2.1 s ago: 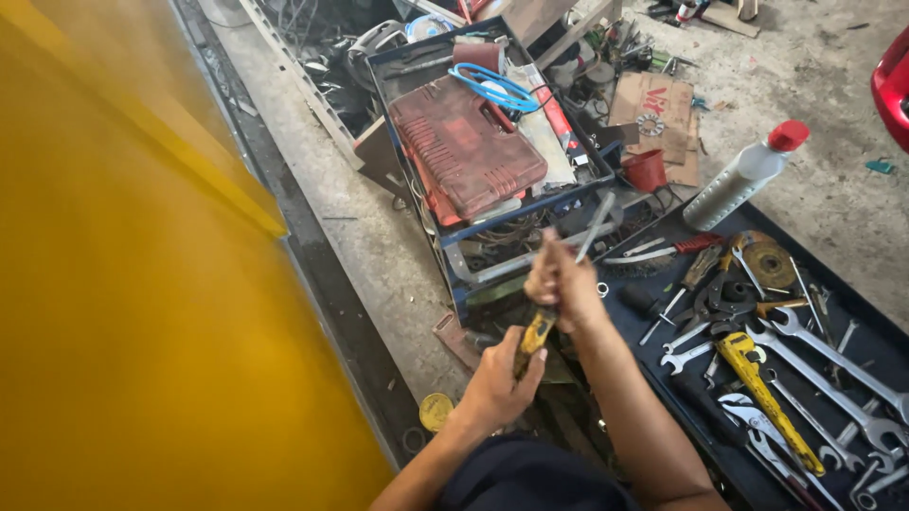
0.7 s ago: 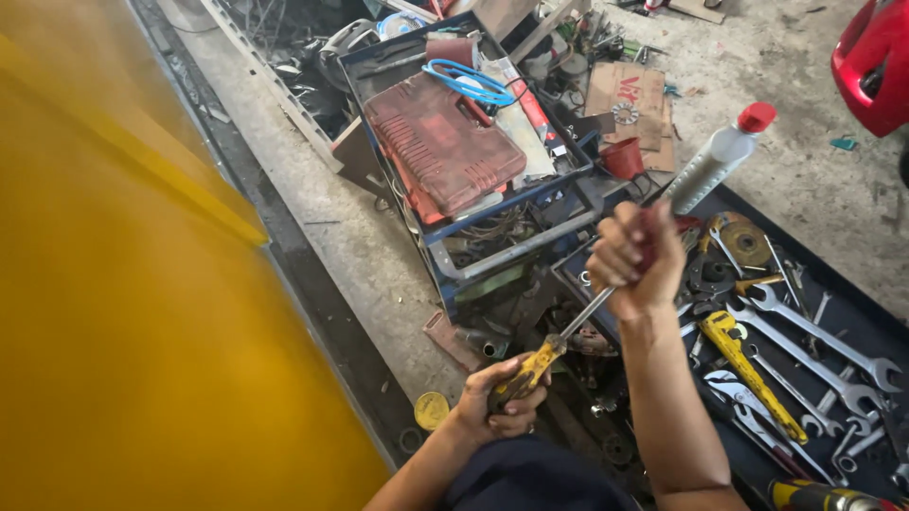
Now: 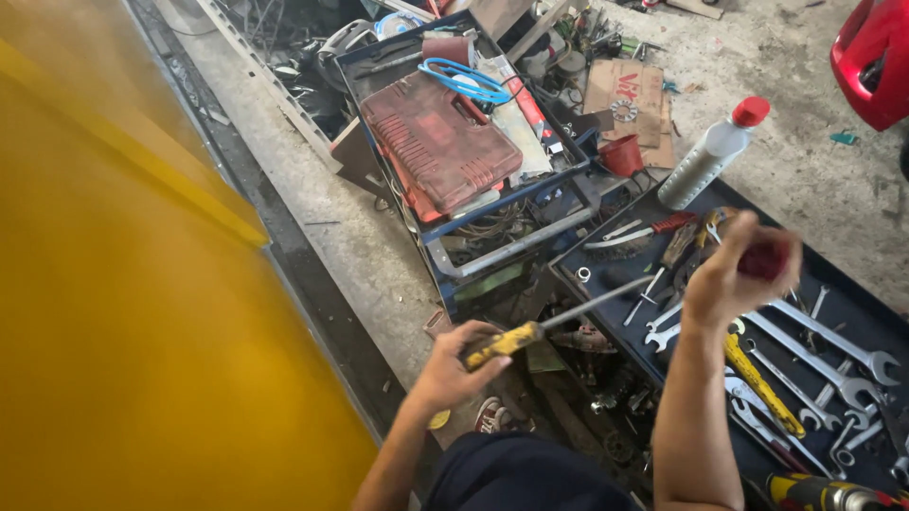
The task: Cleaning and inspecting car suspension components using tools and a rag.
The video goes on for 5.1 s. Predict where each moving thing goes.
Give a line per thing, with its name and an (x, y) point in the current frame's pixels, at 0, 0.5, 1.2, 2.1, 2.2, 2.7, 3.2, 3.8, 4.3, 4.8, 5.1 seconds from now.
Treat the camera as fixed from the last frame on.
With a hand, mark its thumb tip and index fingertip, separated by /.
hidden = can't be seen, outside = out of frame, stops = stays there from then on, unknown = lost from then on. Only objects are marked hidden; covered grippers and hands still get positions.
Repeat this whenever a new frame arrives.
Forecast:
yellow-handled screwdriver: (545, 325) (497, 355) (542, 304) (541, 328) (541, 322) (525, 318) (525, 323) (544, 324) (535, 319) (521, 292) (533, 297)
dark red rag: (763, 260) (675, 268) (581, 277) hidden hidden hidden hidden hidden hidden (523, 319) (534, 319)
left hand: (508, 362)/(501, 335) (513, 350)/(488, 323) (525, 344)/(529, 342) (522, 352)/(526, 371) (532, 350)/(531, 359) (508, 337)/(518, 364) (507, 340)/(514, 367) (527, 351)/(528, 369) (518, 341)/(525, 361) (506, 330)/(526, 325) (500, 352)/(499, 344)
right hand: (724, 219)/(714, 250) (502, 323)/(501, 354) (549, 260)/(542, 266) (561, 224)/(551, 236) (569, 223)/(559, 237) (541, 238)/(527, 245) (532, 256)/(525, 255) (569, 242)/(564, 244) (538, 265)/(533, 275) (542, 296)/(508, 310) (526, 298)/(516, 317)

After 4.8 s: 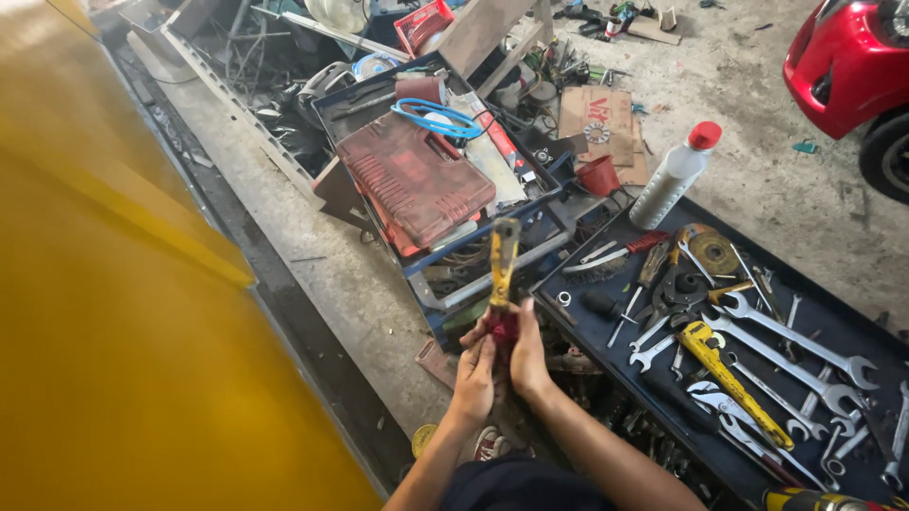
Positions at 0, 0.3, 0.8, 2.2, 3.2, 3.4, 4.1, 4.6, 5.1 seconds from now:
yellow-handled screwdriver: (500, 301) (512, 305) (460, 301) (588, 340) (634, 362) (616, 361) (592, 327) (612, 333) (591, 324)
dark red rag: (503, 326) (514, 326) (499, 339) (644, 323) (707, 430) (695, 430) (605, 414) (582, 474) (613, 488)
left hand: (489, 339)/(508, 333) (484, 362)/(483, 354) (432, 269)/(439, 259) (536, 365)/(533, 340) (588, 316)/(587, 318) (582, 314)/(577, 313) (555, 291)/(534, 276) (564, 299)/(554, 288) (628, 295)/(613, 283)
right hand: (520, 303)/(488, 319) (505, 306)/(497, 325) (476, 337)/(486, 355) (698, 296)/(683, 318) (744, 391)/(730, 405) (711, 394)/(700, 411) (627, 373)/(624, 380) (588, 440)/(572, 454) (595, 484)/(596, 481)

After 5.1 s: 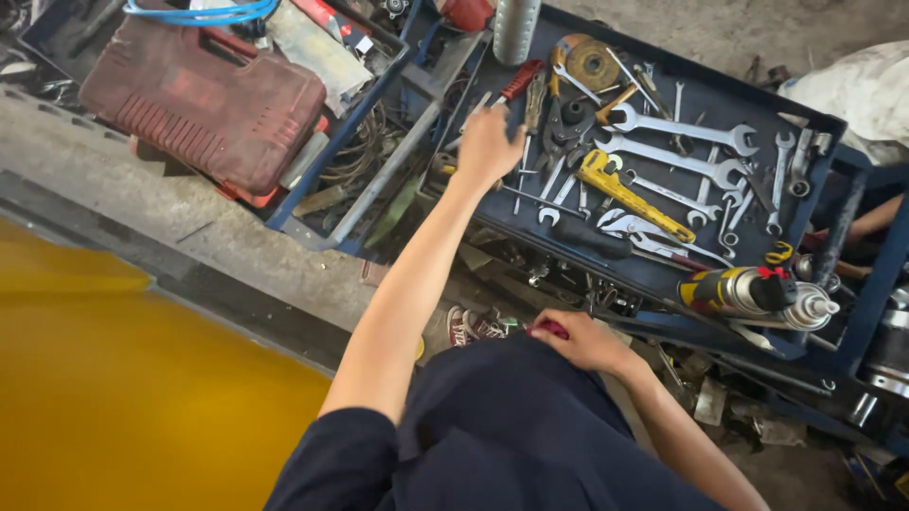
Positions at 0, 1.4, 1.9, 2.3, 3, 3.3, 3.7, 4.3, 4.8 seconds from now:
dark red rag: (551, 331) (464, 285) (412, 286) (396, 285) (396, 268) (391, 295) (404, 310) (449, 246) (457, 231)
brown translucent-handled screwdriver: (528, 136) (435, 256) (379, 284) (365, 272) (353, 258) (325, 291) (263, 291) (427, 252) (432, 247)
left hand: (522, 129)/(503, 119) (434, 247)/(435, 220) (359, 274)/(360, 247) (373, 267)/(346, 255) (350, 272)/(329, 255) (286, 276)/(285, 258) (220, 291)/(215, 275) (405, 286)/(372, 267) (412, 298)/(412, 296)
right hand: (534, 335)/(535, 329) (460, 258)/(464, 296) (387, 305)/(410, 311) (378, 300)/(389, 296) (387, 233)/(381, 254) (367, 287)/(381, 312) (387, 294)/(397, 312) (448, 205)/(435, 214) (458, 174)/(441, 183)

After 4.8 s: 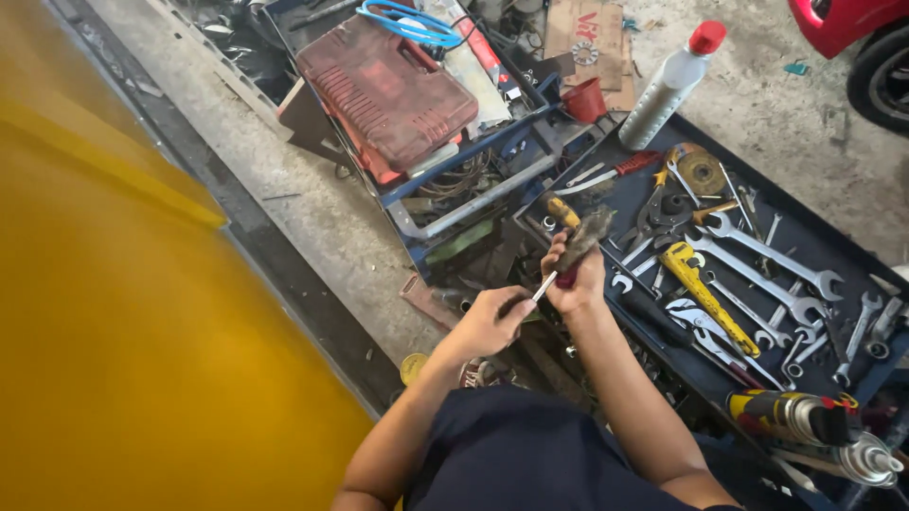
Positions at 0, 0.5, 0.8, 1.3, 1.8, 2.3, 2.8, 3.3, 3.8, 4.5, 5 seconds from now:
dark red rag: (567, 275) (573, 258) (555, 265) (537, 263) (549, 221) (533, 250) (539, 255) (545, 260) (551, 264) (560, 263) (667, 263)
brown translucent-handled screwdriver: (555, 273) (550, 275) (532, 286) (516, 276) (532, 296) (508, 274) (538, 293) (529, 308) (524, 297) (541, 272) (594, 260)
left hand: (531, 303)/(530, 303) (524, 306)/(530, 324) (516, 303)/(513, 329) (513, 300)/(517, 305) (514, 308)/(513, 341) (503, 294)/(510, 318) (522, 305)/(521, 335) (520, 310)/(517, 337) (513, 302)/(520, 336) (528, 292)/(534, 323) (555, 273)/(558, 259)
right hand: (586, 229)/(571, 230) (594, 207)/(572, 208) (582, 209)/(546, 220) (549, 216)/(525, 223) (577, 194)/(544, 211) (561, 224)/(512, 232) (592, 202)/(554, 217) (583, 209)/(548, 224) (558, 229)/(527, 239) (572, 228)/(544, 234) (691, 232)/(660, 236)

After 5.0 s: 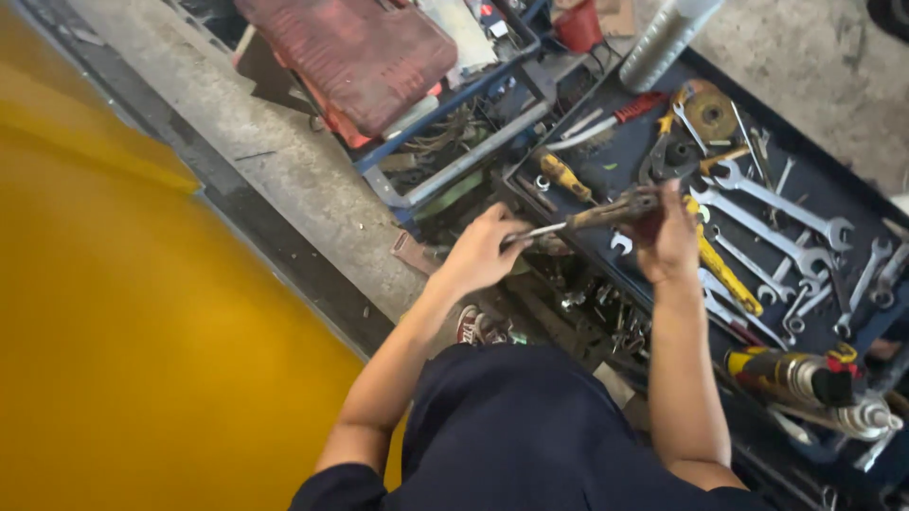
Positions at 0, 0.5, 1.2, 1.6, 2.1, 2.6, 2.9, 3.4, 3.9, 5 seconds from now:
dark red rag: (649, 220) (721, 242) (723, 236) (720, 239) (723, 249) (724, 257) (727, 257) (731, 260) (617, 232) (548, 105)
brown translucent-handled screwdriver: (571, 223) (647, 186) (649, 182) (652, 188) (659, 187) (664, 189) (664, 189) (661, 181) (623, 154) (623, 154)
red-handled wire brush: (606, 124) (606, 124) (606, 124) (606, 124) (606, 124) (606, 124) (626, 133) (644, 73) (589, 179) (544, 60)
left hand: (529, 242)/(532, 227) (605, 172)/(609, 157) (579, 137)/(577, 139) (571, 143)/(572, 140) (576, 137)/(576, 133) (593, 153)/(583, 138) (597, 152)/(585, 135) (616, 92)/(608, 88) (595, 150)/(593, 134) (522, 178)/(538, 174)
right hand: (675, 185)/(642, 191) (696, 226)/(700, 222) (700, 220)/(695, 223) (696, 221)/(691, 223) (698, 230)/(692, 230) (700, 239)/(695, 237) (703, 239)/(698, 236) (710, 239)/(705, 236) (619, 188)/(610, 174) (552, 122)/(545, 80)

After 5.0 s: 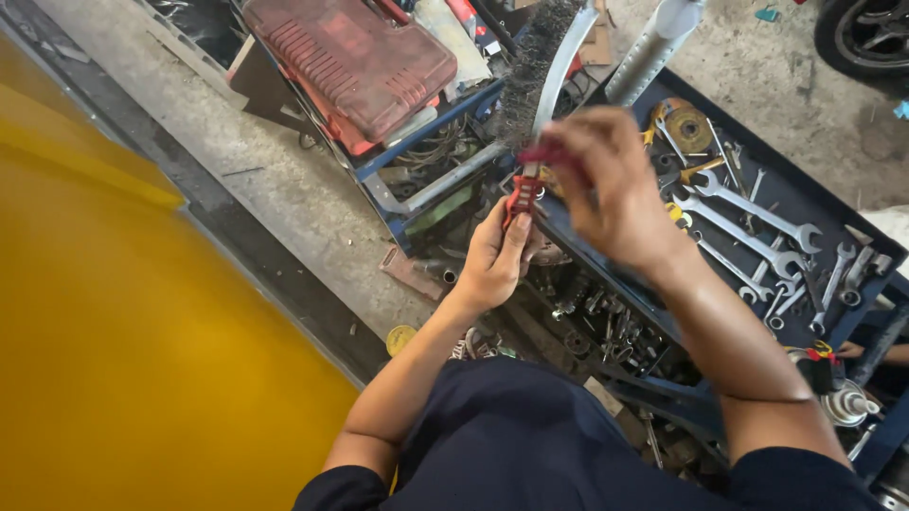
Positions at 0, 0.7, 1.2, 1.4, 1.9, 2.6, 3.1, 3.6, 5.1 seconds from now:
dark red rag: (554, 156) (538, 154) (561, 78) (521, 176) (524, 129) (704, 32) (625, 110) hidden (631, 100)
red-handled wire brush: (544, 114) (566, 109) (558, 121) (538, 110) (539, 94) (594, 150) (569, 157) (570, 195) (520, 161)
left hand: (523, 217)/(537, 213) (532, 236)/(543, 241) (530, 239)/(544, 239) (523, 234)/(538, 232) (523, 216)/(537, 217) (534, 239)/(548, 256) (533, 250)/(537, 246) (525, 274)/(522, 269) (488, 239)/(498, 276)
right hand: (557, 171)/(551, 134) (562, 143)/(538, 143) (579, 106)/(570, 92) (543, 172)/(526, 181) (541, 137)/(534, 127) (724, 3)/outside (634, 119)/(649, 114) (774, 71)/(803, 71) (609, 78)/(630, 75)

